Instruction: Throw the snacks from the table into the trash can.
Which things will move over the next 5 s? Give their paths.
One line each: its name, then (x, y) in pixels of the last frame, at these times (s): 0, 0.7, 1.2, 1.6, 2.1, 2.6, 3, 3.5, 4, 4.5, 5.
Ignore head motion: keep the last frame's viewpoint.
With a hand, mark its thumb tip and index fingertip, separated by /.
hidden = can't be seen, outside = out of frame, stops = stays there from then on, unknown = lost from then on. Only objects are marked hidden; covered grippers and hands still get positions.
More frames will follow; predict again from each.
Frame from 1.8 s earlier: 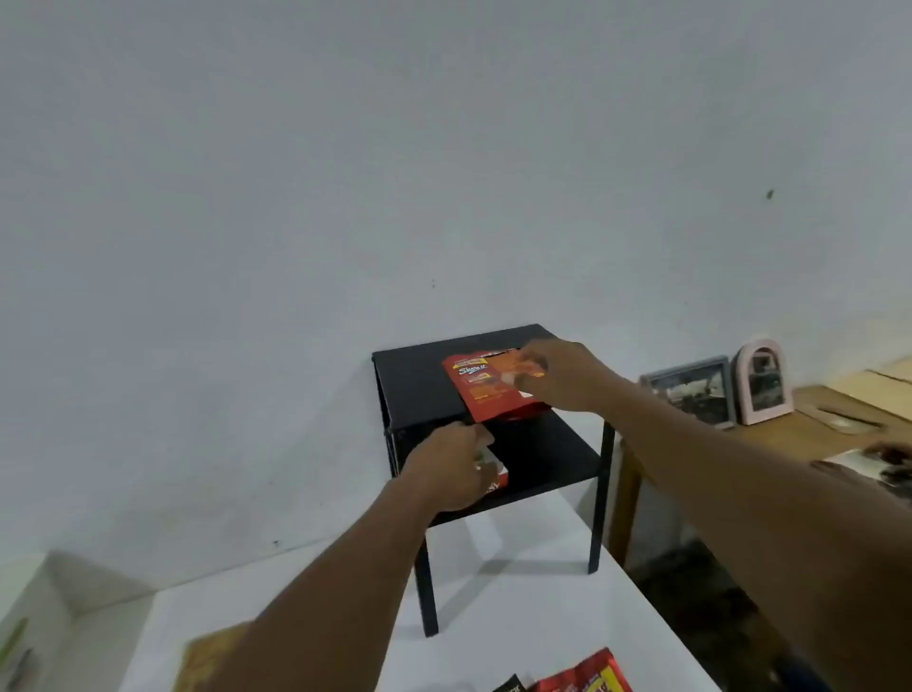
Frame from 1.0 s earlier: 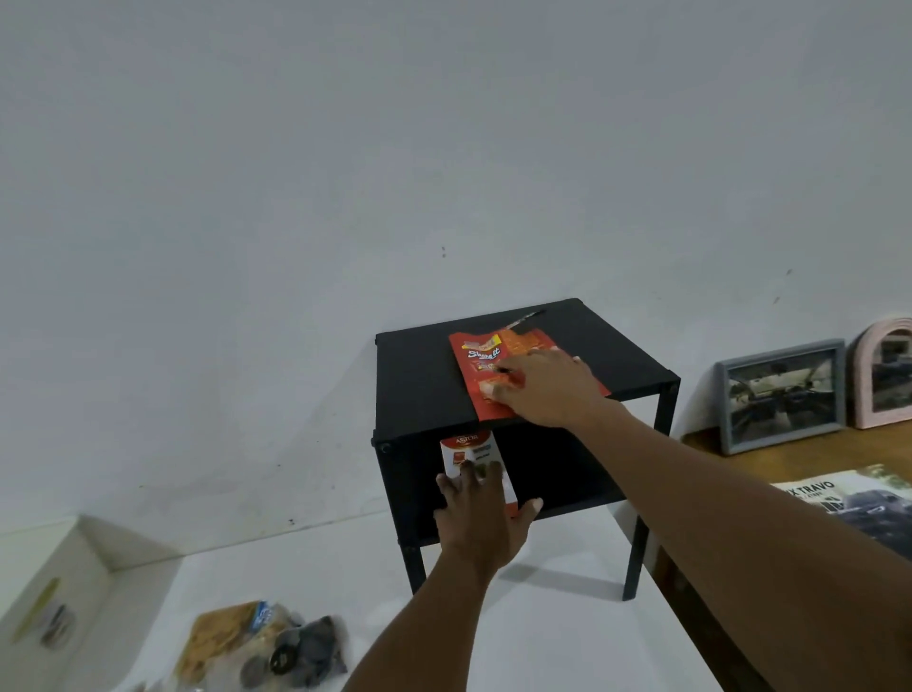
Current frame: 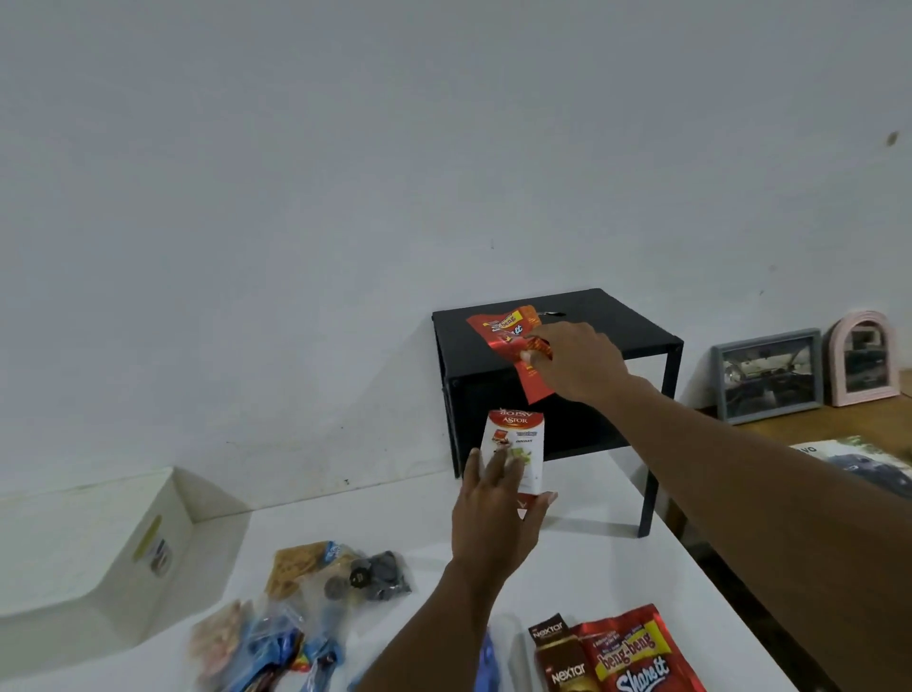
red-orange Share It snack pouch: (522, 345) outside outside outside outside hidden hidden hidden hidden hidden hidden
white and red snack box: (513, 454) outside hidden hidden outside hidden hidden hidden hidden hidden hidden
brown Nextar box: (563, 659) (563, 659) (563, 659) (563, 659) (563, 659) (563, 659) (563, 659) (563, 659) (563, 659) (547, 650) (519, 616)
red Beng-Beng Share It pouch: (637, 658) (637, 658) (637, 658) (637, 658) (637, 658) (637, 658) (637, 658) (637, 658) (637, 658) (647, 680) (621, 655)
left hand: (554, 492)/(521, 459) outside unknown
right hand: (523, 353)/(530, 341) outside outside outside outside outside outside outside outside/(668, 680) outside/(641, 672) (626, 672)/(610, 635)

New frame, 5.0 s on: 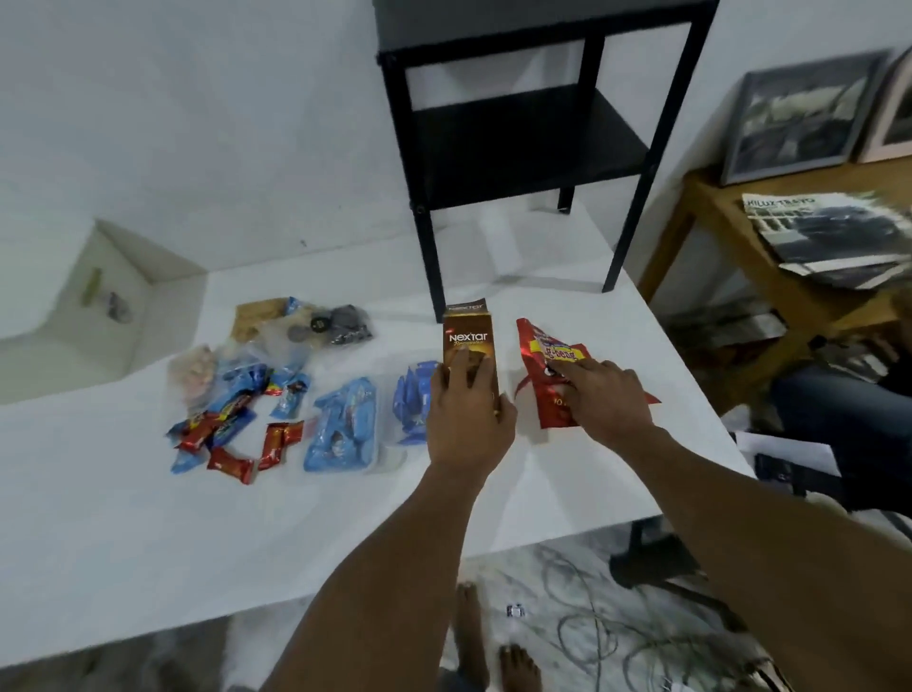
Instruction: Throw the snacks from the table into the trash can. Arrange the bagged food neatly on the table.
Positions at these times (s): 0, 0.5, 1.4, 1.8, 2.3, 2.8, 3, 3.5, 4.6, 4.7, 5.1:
brown Nextar box: (469, 347) outside outside outside outside hidden hidden hidden hidden hidden hidden
red Beng-Beng Share It pouch: (560, 374) (31, 497) outside outside outside hidden hidden hidden hidden hidden hidden
left hand: (500, 402)/(489, 366) (10, 580)/outside outside outside outside outside outside (223, 351)/(223, 279) (222, 319)/(228, 285) (228, 326)/(236, 291) (254, 343)/(249, 321)
right hand: (561, 383)/(552, 358) (105, 466)/(80, 439) outside outside outside outside outside (327, 277)/(329, 242) (269, 279)/(279, 267) (274, 288)/(282, 277) (277, 319)/(280, 310)

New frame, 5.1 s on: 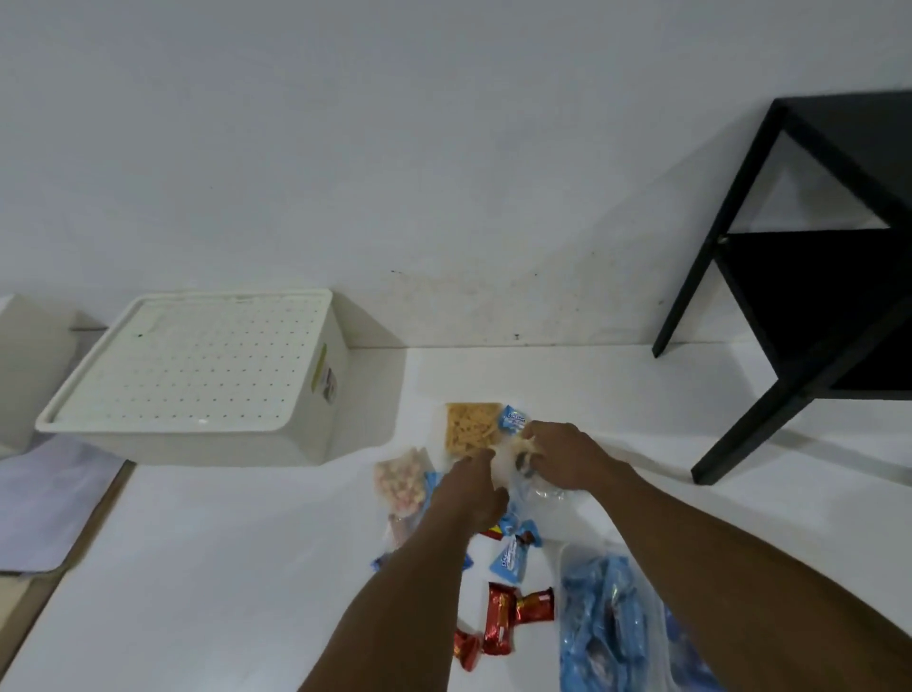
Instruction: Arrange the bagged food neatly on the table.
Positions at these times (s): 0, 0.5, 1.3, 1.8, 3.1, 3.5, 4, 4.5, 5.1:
clear bag of dark snacks: (558, 471) (545, 479) (513, 428) (438, 365) (439, 363) (427, 375) (422, 390) (502, 394) (602, 432)
left hand: (503, 488)/(488, 448) (510, 476)/(500, 457) (505, 367)/(498, 369) (435, 252)/(434, 262) (399, 264)/(393, 271) (355, 245)/(361, 257) (388, 257)/(387, 278) (464, 268)/(452, 294) (549, 312)/(544, 332)
right hand: (533, 463)/(524, 442) (535, 455)/(527, 430) (542, 365)/(557, 369) (491, 251)/(510, 260) (458, 252)/(484, 265) (455, 244)/(474, 261) (427, 266)/(449, 285) (517, 269)/(546, 289) (593, 283)/(607, 297)

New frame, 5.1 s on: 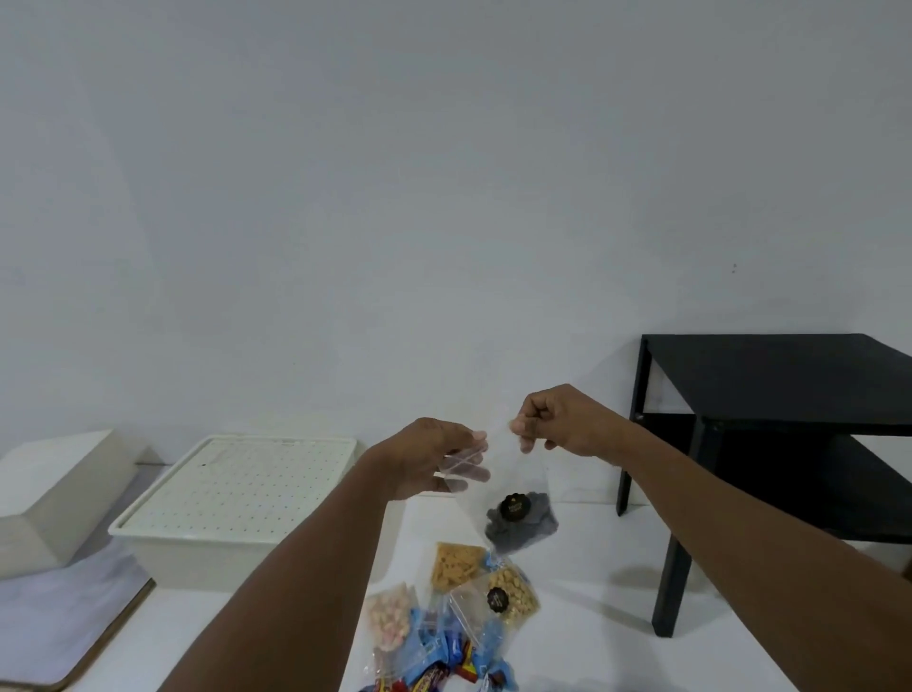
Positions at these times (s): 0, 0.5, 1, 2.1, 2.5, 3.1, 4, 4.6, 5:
clear bag of dark snacks: (517, 511) (447, 477) (449, 488) (421, 489) stops
clear bag of pale beige snacks: (503, 595) (503, 595) (503, 595) (503, 595) (503, 595) (503, 595) (507, 606) (506, 590) (497, 561)
small light blue snack packet: (490, 562) (490, 562) (490, 562) (490, 562) (490, 562) (490, 562) (490, 562) (507, 568) (507, 573)
left hand: (486, 437)/(486, 451) (449, 412)/(449, 433) (438, 431)/(433, 452) (391, 453)/(391, 456) (400, 463)/(397, 464) (433, 525)/(428, 522) (482, 623)/(470, 617) (485, 573)/(494, 563) (495, 516)/(495, 499)
right hand: (509, 423)/(521, 434) (447, 393)/(452, 421) (446, 421)/(438, 434) (432, 454)/(430, 455) (437, 462)/(438, 460) (468, 524)/(467, 522) (523, 606)/(509, 602) (526, 579)/(507, 553) (512, 543)/(496, 512)

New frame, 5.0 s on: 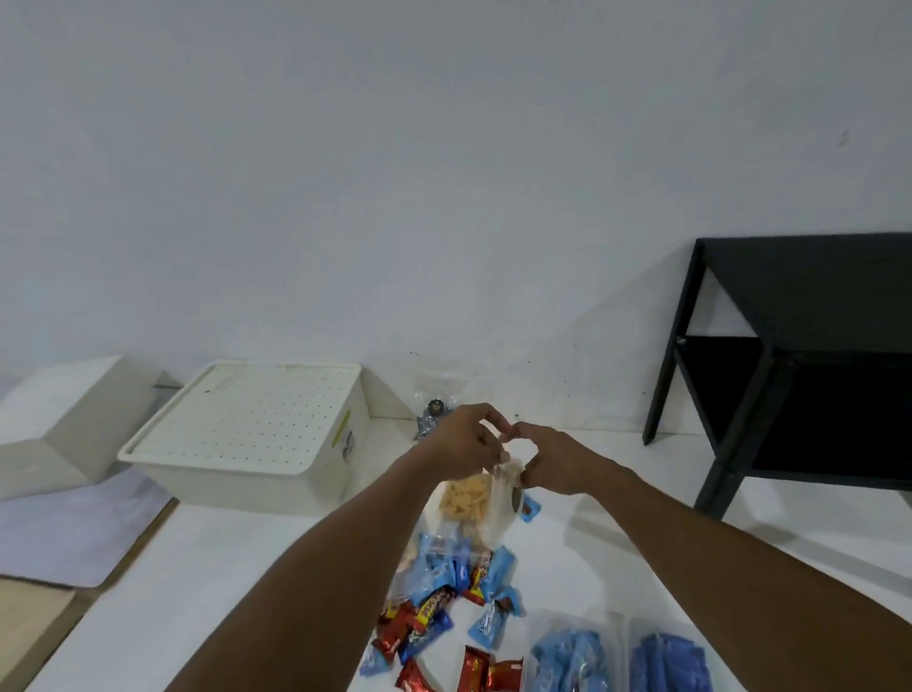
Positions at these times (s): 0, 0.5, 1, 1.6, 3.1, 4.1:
clear bag of pale beige snacks: (504, 499) (481, 454) (453, 420) (412, 404) (407, 423) (430, 434)
left hand: (501, 456)/(502, 438) (465, 426)/(451, 427) (439, 375)/(432, 378) (384, 340)/(383, 347) (391, 347)/(391, 363) (427, 378)/(425, 385)
right hand: (521, 483)/(503, 449) (491, 431)/(501, 432) (461, 358)/(474, 369) (419, 336)/(427, 351) (406, 354)/(415, 369) (456, 379)/(460, 389)

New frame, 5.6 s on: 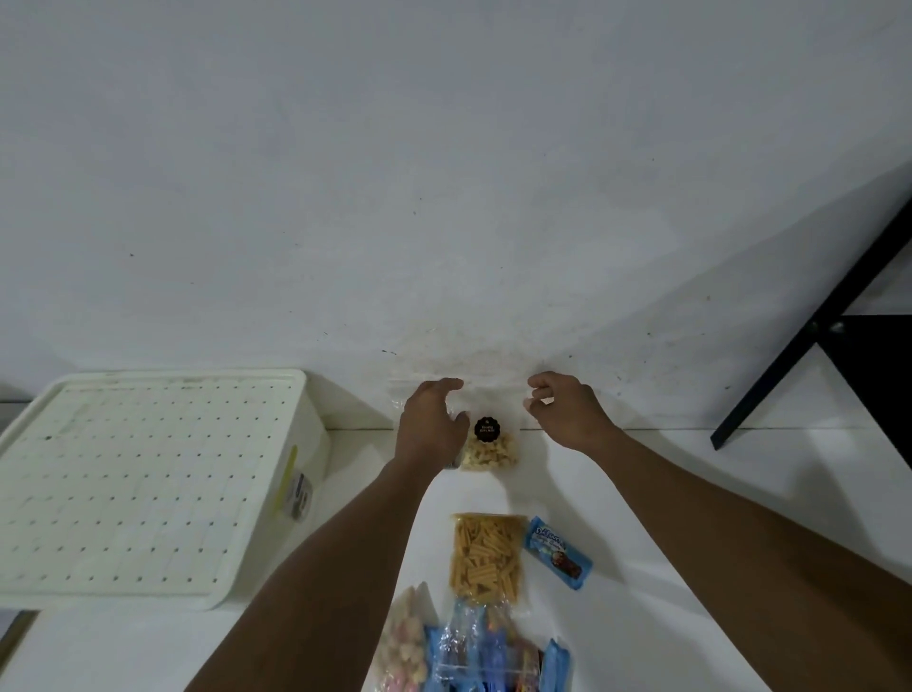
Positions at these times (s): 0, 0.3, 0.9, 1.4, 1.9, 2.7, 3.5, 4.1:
clear bag of golden stick snacks: (487, 558) (487, 558) (487, 558) (483, 574) (487, 532) (474, 537) (462, 585) (460, 598)
left hand: (465, 413)/(461, 385) (468, 464)/(465, 431) (454, 651)/(448, 587) (439, 620)/(441, 608) (434, 545)/(432, 534) (389, 510)/(385, 520) (404, 512)/(403, 515) (390, 553)/(378, 551)
right hand: (527, 401)/(530, 386) (528, 458)/(528, 454) (518, 644)/(529, 624) (523, 607)/(525, 608) (527, 555)/(515, 526) (515, 499)/(533, 512) (455, 538)/(479, 539) (434, 545)/(459, 547)

